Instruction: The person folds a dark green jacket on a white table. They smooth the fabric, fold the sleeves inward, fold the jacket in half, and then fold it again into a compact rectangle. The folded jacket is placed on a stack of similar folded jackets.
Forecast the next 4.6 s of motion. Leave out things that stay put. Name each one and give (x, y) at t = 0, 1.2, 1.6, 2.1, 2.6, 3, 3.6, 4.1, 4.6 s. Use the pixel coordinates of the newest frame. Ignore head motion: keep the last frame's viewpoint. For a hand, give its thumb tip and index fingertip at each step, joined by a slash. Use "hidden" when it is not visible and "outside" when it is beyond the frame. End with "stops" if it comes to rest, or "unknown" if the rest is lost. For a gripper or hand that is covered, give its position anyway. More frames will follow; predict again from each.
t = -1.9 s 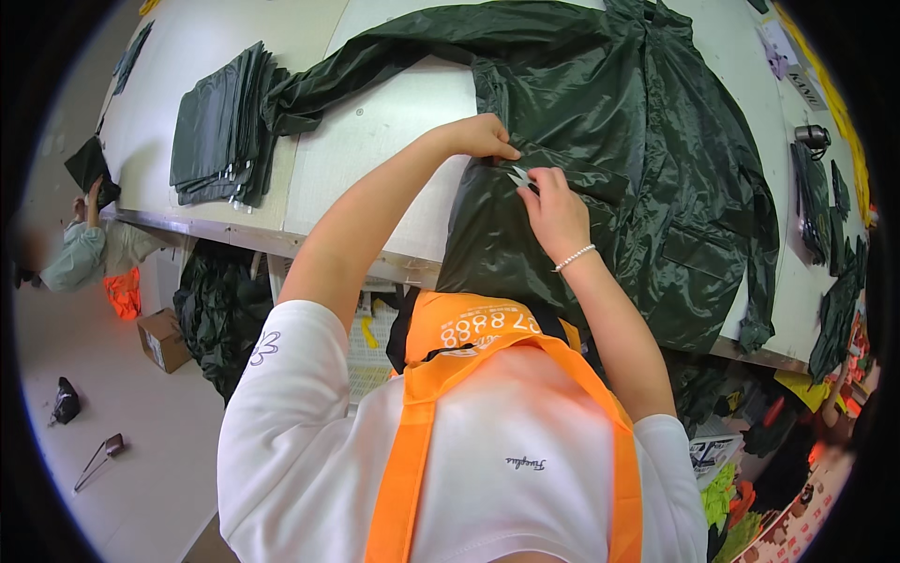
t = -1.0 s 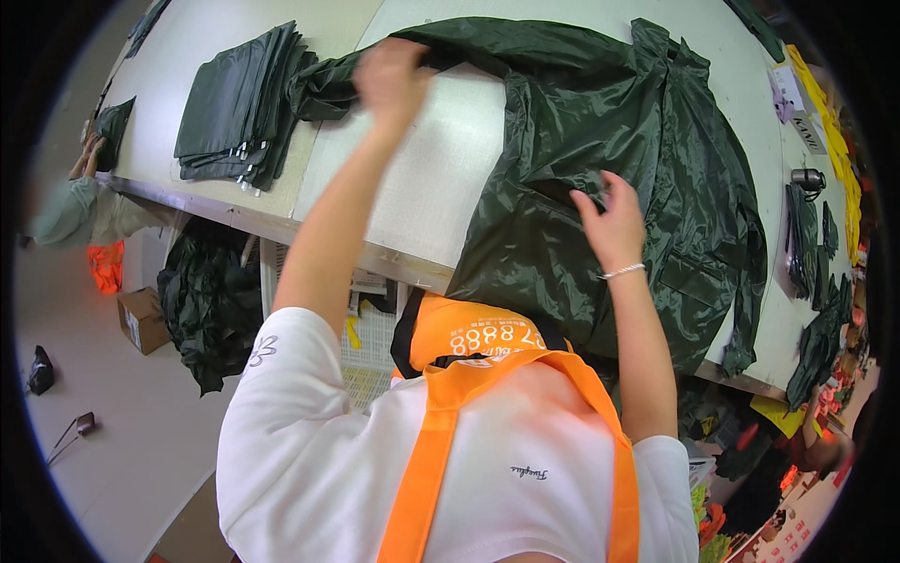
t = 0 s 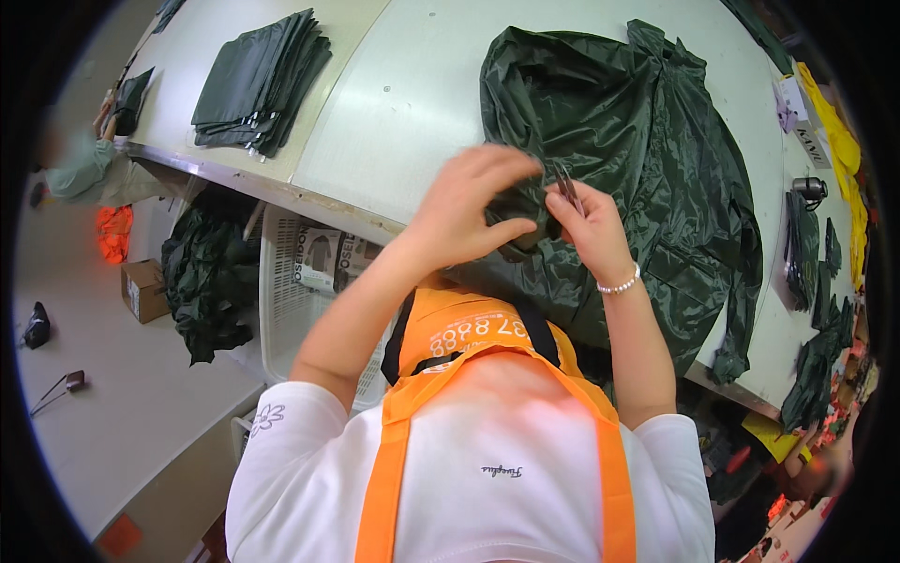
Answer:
dark green jacket: (626, 183) (644, 185) (649, 178) (647, 180) (649, 180) (653, 182) (651, 182) (648, 180) (642, 189)
small thread snips: (568, 190) (615, 199) (623, 182) (615, 215) (608, 205) (624, 197) (610, 196) (612, 203) hidden
left hand: (520, 210)/(525, 176) (558, 188)/(552, 201) (577, 212)/(574, 192) (565, 194)/(560, 183) (577, 203)/(570, 191) (580, 208)/(571, 194) (571, 194)/(564, 185) (575, 173)/(570, 162) (486, 113)/(484, 112)
right hand: (552, 196)/(546, 191) (592, 198)/(595, 196) (603, 178)/(599, 182) (606, 217)/(614, 204) (602, 210)/(605, 197) (602, 192)/(607, 186) (605, 204)/(612, 192) (588, 230)/(589, 196) (546, 244)/(569, 234)

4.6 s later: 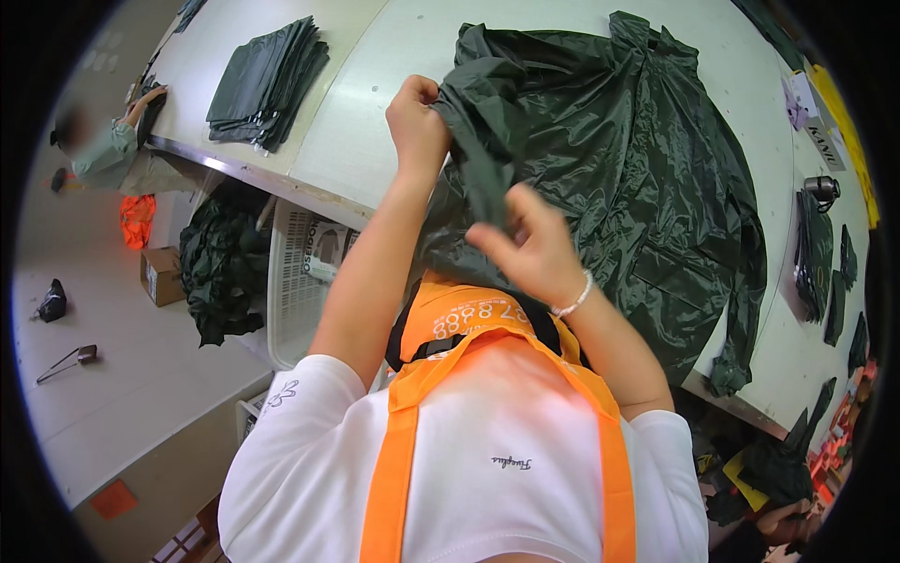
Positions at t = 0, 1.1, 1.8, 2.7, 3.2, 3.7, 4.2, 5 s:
dark green jacket: (619, 176) (615, 172) (602, 166) (588, 167) (630, 218) (623, 208) (619, 205) (638, 214)
small thread snips: hidden (580, 245) (521, 217) hidden hidden hidden (699, 240) (715, 309)
left hand: (451, 105)/(448, 104) (504, 213)/(493, 210) (486, 212)/(469, 213) (459, 205)/(441, 204) (505, 253)/(511, 218) (600, 290)/(600, 252) (646, 297)/(655, 274) (691, 281)/(690, 276)
right hand: (494, 222)/(520, 214) (555, 232)/(570, 222) (526, 229)/(534, 214) (548, 218)/(552, 205) (671, 332)/(671, 319) (695, 279)/(696, 270) (695, 249)/(693, 255) (711, 301)/(713, 297)

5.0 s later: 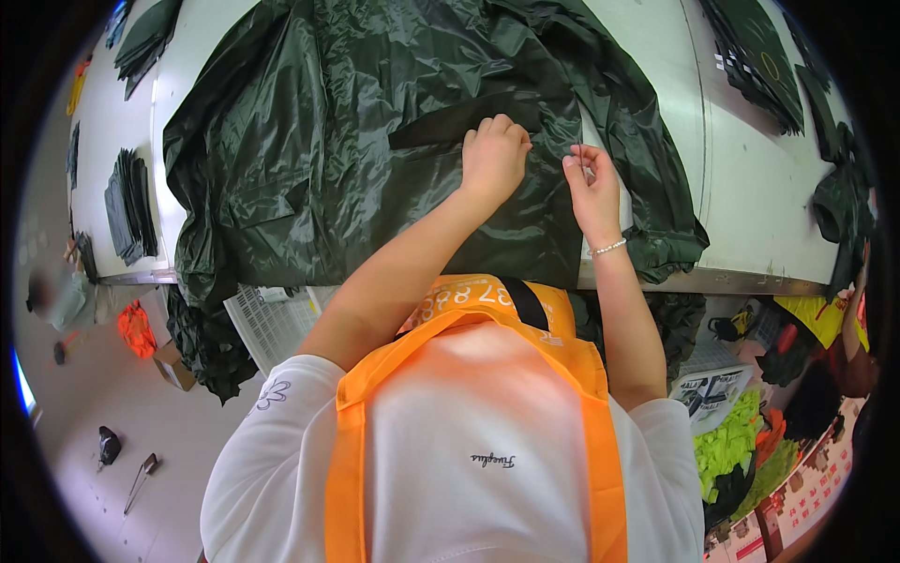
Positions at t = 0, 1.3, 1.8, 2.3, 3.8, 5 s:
dark green jacket: (387, 120) (389, 109) (390, 109) (408, 128) (380, 164) (388, 165)
small thread snips: (584, 166) (544, 149) (532, 150) hidden (647, 272) (645, 279)
left hand: (527, 146)/(522, 141) (520, 143)/(516, 140) (515, 135)/(512, 132) (389, 251)/(376, 260) (599, 258)/(611, 225) (616, 272)/(604, 248)
right hand: (566, 158)/(574, 150) (544, 157)/(553, 153) (535, 159)/(544, 153) (704, 224)/(714, 230) (625, 249)/(636, 246) (637, 282)/(649, 272)

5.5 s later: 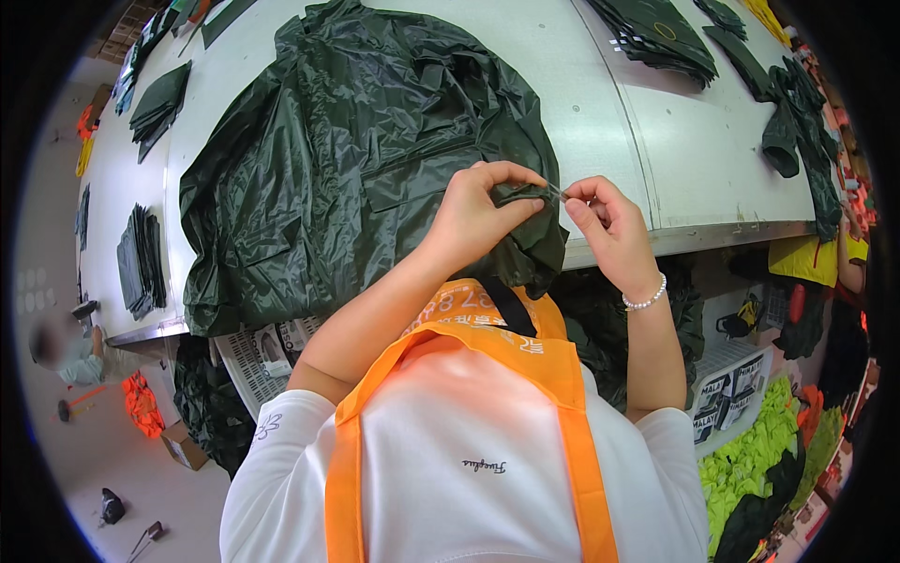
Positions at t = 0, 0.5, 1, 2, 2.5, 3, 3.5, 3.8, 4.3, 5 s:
dark green jacket: (352, 162) (351, 161) (351, 159) (345, 160) (345, 162) (351, 155) (351, 161) (341, 168) (325, 121) (306, 144)
small thread snips: (567, 197) (562, 197) hidden hidden (621, 233) (593, 209) (568, 208) hidden hidden hidden
left hand: (530, 207)/(532, 189) (531, 209)/(532, 188) (571, 210)/(550, 164) (496, 157)/(482, 142) (510, 186)/(503, 180) (525, 201)/(519, 203) (527, 210)/(524, 211) (416, 270)/(399, 228) (344, 203)/(315, 170) (341, 202)/(326, 169)
right hand: (568, 207)/(569, 202) (559, 208)/(565, 198) (601, 164)/(615, 166) (569, 184)/(600, 198) (599, 228)/(614, 217) (591, 210)/(597, 200) (571, 216)/(578, 204) (505, 243)/(502, 229) (491, 188)/(470, 157) (465, 178)/(446, 151)

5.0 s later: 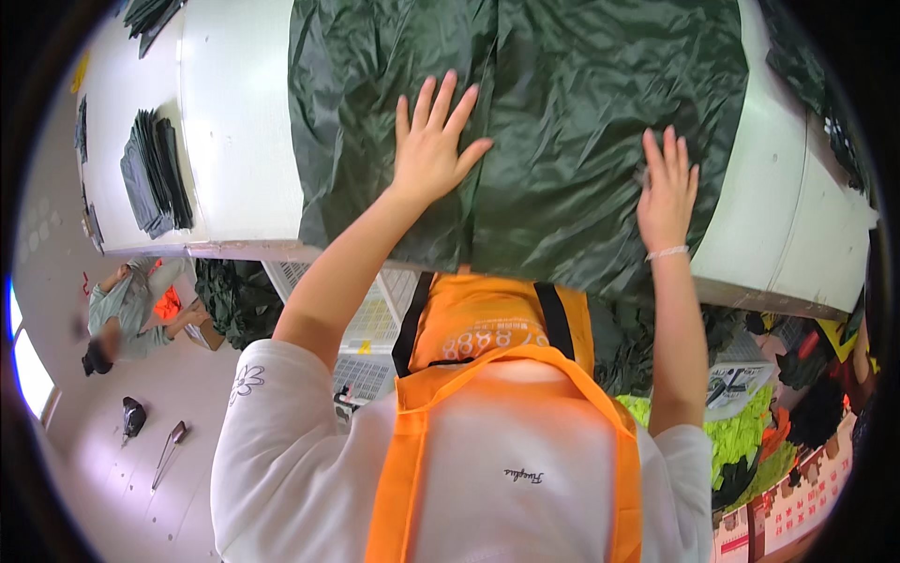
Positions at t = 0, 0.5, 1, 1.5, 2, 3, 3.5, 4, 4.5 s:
dark green jacket: (506, 77) (499, 135) (504, 152) (518, 172) (526, 196) (639, 33) (655, 92) (645, 470) outside
small thread snips: hidden (533, 256) (596, 233) (599, 239) (610, 227) (812, 211) (808, 155) stops
left hand: (490, 139)/(476, 86) (491, 238)/(483, 200) (490, 218)/(482, 196) (567, 188)/(563, 177) (586, 201)/(586, 188) (582, 190)/(575, 132) (536, 232)/(520, 219) (591, 291)/(626, 246) outside
right hand: (655, 169)/(650, 130) (538, 255)/(535, 240) (569, 218)/(571, 216) (592, 228)/(615, 213) (600, 210)/(617, 202) (804, 207)/(808, 208) (742, 93)/(747, 77) (644, 186)/(632, 163) (643, 297)/(664, 273)

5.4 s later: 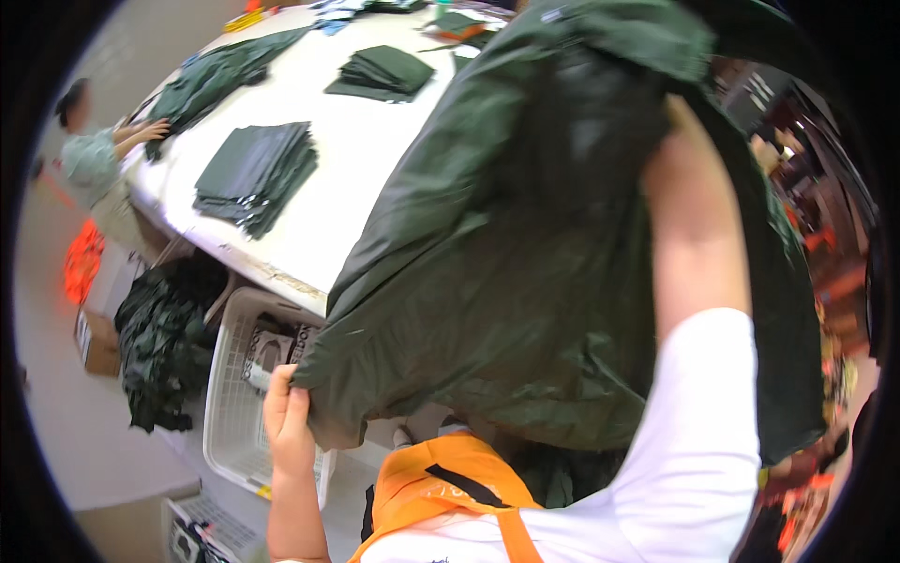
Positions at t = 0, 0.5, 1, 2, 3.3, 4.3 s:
dark green jacket: (534, 253) (472, 268) (458, 256) (497, 247) (589, 270) (563, 301)
left hand: (303, 379)/(312, 368) (374, 275)/(334, 245) (332, 221)/(316, 199) (343, 261)/(336, 232) (410, 322)/(395, 295) (443, 281)/(429, 250)
right hand: (555, 39)/(572, 11) (557, 289)/(569, 265) (562, 301)/(573, 277) (588, 320)/(600, 308) (681, 247)/(687, 247) (680, 416)/(676, 422)

